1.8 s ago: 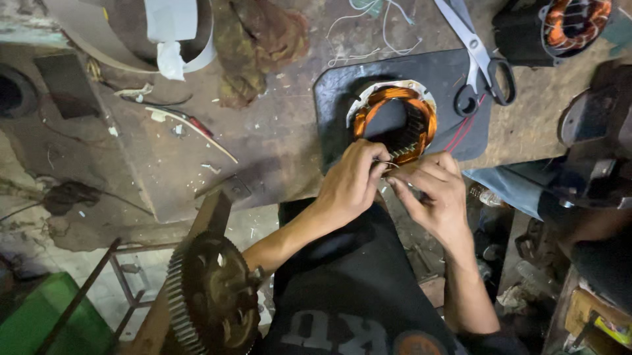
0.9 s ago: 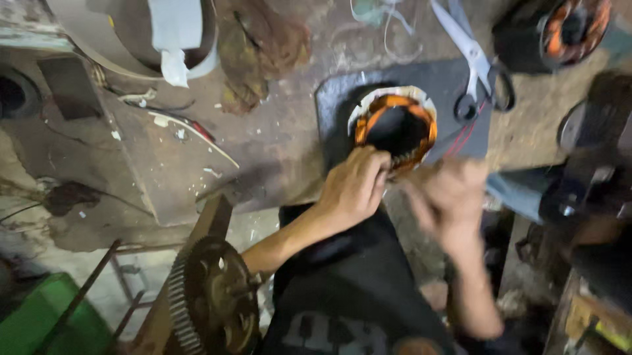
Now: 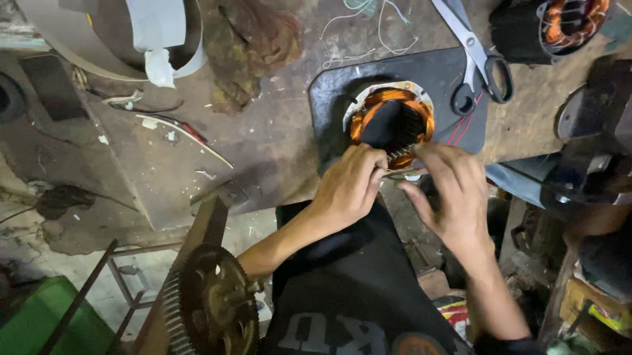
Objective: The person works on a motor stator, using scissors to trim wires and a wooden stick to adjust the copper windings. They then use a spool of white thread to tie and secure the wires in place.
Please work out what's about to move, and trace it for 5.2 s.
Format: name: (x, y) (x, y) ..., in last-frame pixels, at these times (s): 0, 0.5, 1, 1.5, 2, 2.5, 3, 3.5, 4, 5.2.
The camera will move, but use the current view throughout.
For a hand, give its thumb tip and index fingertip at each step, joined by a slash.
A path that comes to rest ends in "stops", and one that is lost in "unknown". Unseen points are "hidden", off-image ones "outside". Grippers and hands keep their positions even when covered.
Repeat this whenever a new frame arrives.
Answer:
black-handled scissors: (475, 52) (475, 52) (491, 52) (453, 205) (415, 169) (419, 166) (536, 87) (523, 81) stops
thin black lead wire: (393, 173) (391, 168) (398, 161) (393, 157) (380, 160) (368, 164) (358, 166) (381, 175) (388, 191) (365, 193)
left hand: (384, 171)/(384, 162) (384, 169)/(385, 158) (393, 167)/(390, 151) (391, 160)/(388, 150) (387, 173)/(386, 158) (385, 166)/(382, 152) (371, 168)/(378, 160) (376, 181)/(381, 166) (382, 190)/(389, 181) (357, 159)/(362, 149)
right hand: (407, 187)/(424, 159) (427, 166)/(416, 161) (477, 94)/(507, 45) (416, 249)/(466, 178) (400, 213)/(431, 163) (421, 200)/(439, 162) (518, 127)/(555, 80) (387, 216)/(398, 190) (388, 201)/(387, 198) (370, 218)/(361, 211)

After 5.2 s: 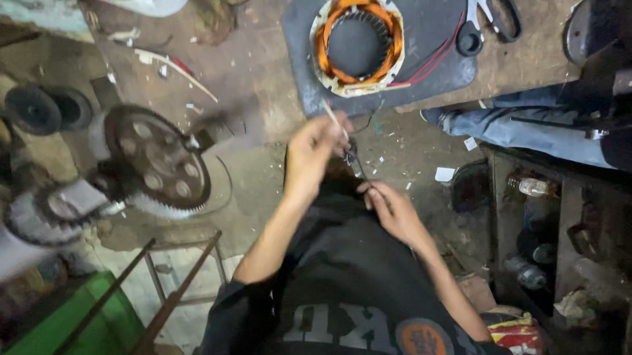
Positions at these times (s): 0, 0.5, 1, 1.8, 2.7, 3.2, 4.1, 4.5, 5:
white insulating sleeve: (334, 118) (371, 119) (417, 119) (399, 100) (390, 100) (385, 99) (385, 109) (366, 117) (379, 115)
thin black lead wire: (359, 168) (361, 119) (390, 117) (389, 101) hidden hidden (404, 122) (393, 144) (405, 149)
left hand: (342, 131)/(347, 121) (353, 130)/(352, 111) (372, 113)/(372, 100) (375, 109)/(381, 92) (378, 106)/(376, 88) (372, 101)/(372, 88) (371, 145)/(370, 132) (375, 138)/(377, 129) (365, 136)/(345, 109)
right hand: (371, 194)/(363, 190) (379, 128)/(376, 114) (404, 126)/(409, 114) (398, 107)/(404, 95) (399, 110)/(404, 93) (392, 110)/(399, 85) (413, 125)/(410, 112) (393, 123)/(396, 114) (402, 120)/(402, 118)

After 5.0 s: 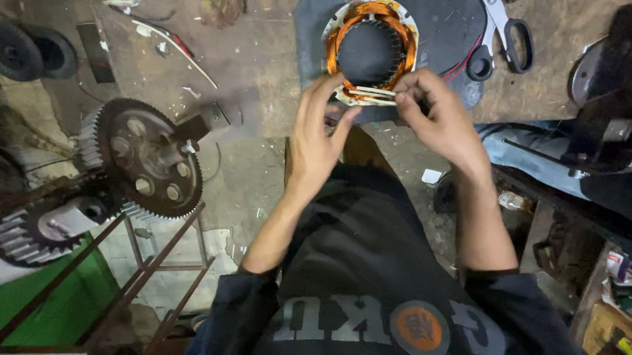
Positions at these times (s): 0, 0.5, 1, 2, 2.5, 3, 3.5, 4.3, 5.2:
white insulating sleeve: (375, 91) (376, 85) (370, 94) (373, 96) (379, 89) (378, 77) (371, 78) (366, 101) (349, 105)
thin black lead wire: (400, 129) (411, 136) (417, 125) hidden hidden hidden hidden hidden hidden
left hand: (359, 112)/(339, 80) (366, 91)/(369, 74) (354, 102)/(362, 85) (341, 92)/(363, 81) (359, 104)/(367, 77) (346, 93)/(359, 76) (355, 90)/(355, 73) (347, 102)/(353, 93) (335, 109)/(342, 101)
right hand: (398, 98)/(399, 96) (397, 89)/(397, 84) (395, 99)/(386, 87) (402, 96)/(395, 89) (404, 90)/(400, 82) (402, 78)/(396, 69) (389, 85)/(388, 71) (385, 107)/(384, 95) (362, 98)/(358, 88)

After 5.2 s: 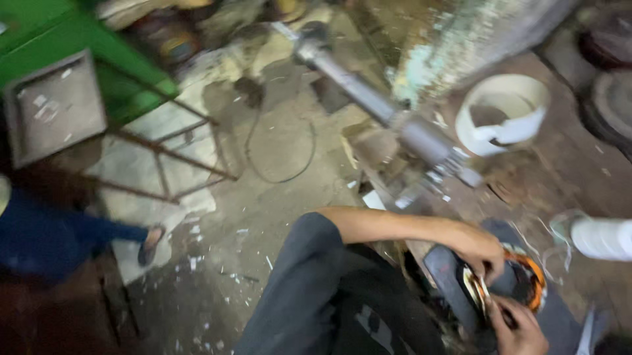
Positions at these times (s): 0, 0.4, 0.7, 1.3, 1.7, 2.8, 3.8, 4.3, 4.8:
ring stator with copper windings: (509, 284) (509, 284) (509, 284) (535, 262) (532, 267) (574, 280) stops
white insulating sleeve: (482, 290) (483, 290) (499, 285) (512, 270) (508, 274) (531, 283) (521, 281) stops
thin black lead wire: hidden hidden hidden hidden hidden (528, 333) (508, 329) stops
left hand: (476, 280)/(485, 283) (478, 281)/(491, 288) (481, 266)/(510, 276) (571, 252)/(609, 250) (567, 255)/(597, 254) (518, 280)/(528, 274) (503, 277)/(520, 275) (500, 275)/(516, 280) (502, 276)/(516, 280)
right hand: (492, 298)/(495, 291) (492, 304)/(495, 299) (509, 297)/(512, 290) (520, 285)/(524, 280) (516, 291)/(520, 287) (534, 297)/(539, 293) (521, 296)/(524, 294) (515, 297)/(522, 295) (521, 296)/(527, 292)

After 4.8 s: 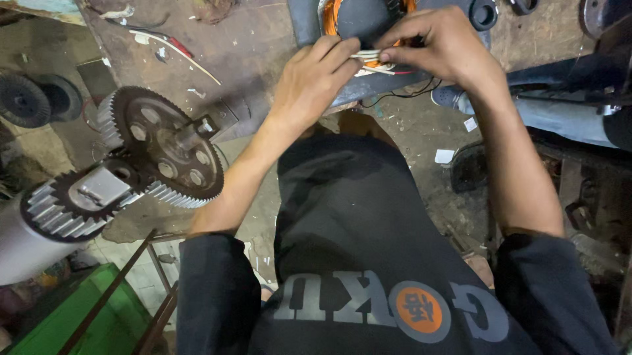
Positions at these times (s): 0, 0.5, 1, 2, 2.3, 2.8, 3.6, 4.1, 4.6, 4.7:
ring stator with copper windings: (365, 22) (365, 22) (365, 22) (379, 20) (379, 16) (379, 26) (363, 34) (373, 33) (372, 29) (370, 29)
white insulating sleeve: (367, 53) (373, 58) (371, 59) (389, 70) (387, 70) (383, 77) (381, 83) (383, 79) stops
thin black lead wire: (407, 94) (398, 95) (402, 88) (409, 74) (411, 76) (404, 80) (394, 86) (414, 75) (430, 67) (428, 67)
pair of red lead wires: hidden hidden hidden (476, 36) (478, 35) (481, 36) (470, 59) (438, 74) (448, 67) (445, 67)
left hand: (348, 75)/(357, 61) (351, 73)/(354, 64) (356, 74)/(354, 65) (348, 86)/(365, 70) (344, 80)/(357, 61) (351, 87)/(357, 77) (367, 104)/(363, 87) (363, 96)/(360, 85) (358, 90)/(354, 84) (358, 90)/(354, 84)
right hand: (383, 57)/(382, 43) (383, 71)/(380, 51) (381, 78)/(382, 54) (383, 87)/(376, 67) (383, 90)/(378, 71) (379, 99)/(379, 80) (370, 101)/(365, 85) (431, 88)/(429, 67) (490, 70)/(480, 63) (488, 68)/(482, 63)

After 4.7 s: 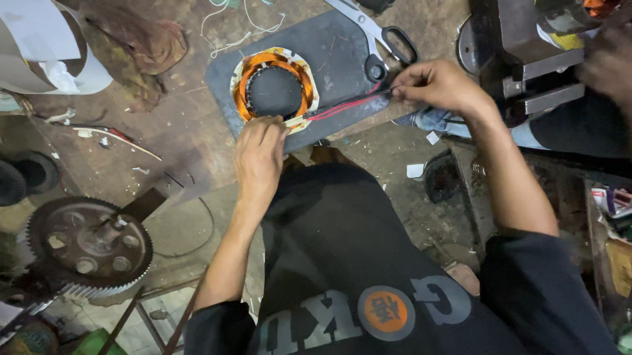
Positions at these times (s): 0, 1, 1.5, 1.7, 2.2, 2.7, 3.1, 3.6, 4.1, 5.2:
black-handled scissors: (371, 30) (371, 30) (365, 10) (367, 11) (440, 136) (381, 111) (383, 115) (385, 122) (395, 115) (408, 30)
white insulating sleeve: (294, 121) (286, 99) stops
thin black lead wire: (346, 102) (392, 104) (395, 88) (394, 94) (392, 84) (393, 81) (390, 81) (367, 89) (363, 104) (365, 107)
pair of red lead wires: (346, 106) hidden hidden hidden hidden hidden hidden (356, 61) (356, 69) hidden
left hand: (286, 132)/(281, 128) (385, 78)/(381, 71) (380, 81)/(378, 73) (376, 84)/(372, 78) (370, 78)/(365, 74) (367, 84)/(363, 78) (359, 85)/(361, 59) (360, 91)/(386, 96) (368, 106)/(376, 109) (359, 77)/(357, 87)
right hand: (400, 93)/(395, 89) (405, 54)/(401, 52) (374, 52)/(372, 12) (370, 58)/(368, 21) (394, 186)/(403, 152) (346, 159)/(359, 117) (351, 163)/(355, 132) (357, 184)/(353, 153) (374, 183)/(356, 151) (415, 66)/(405, 26)

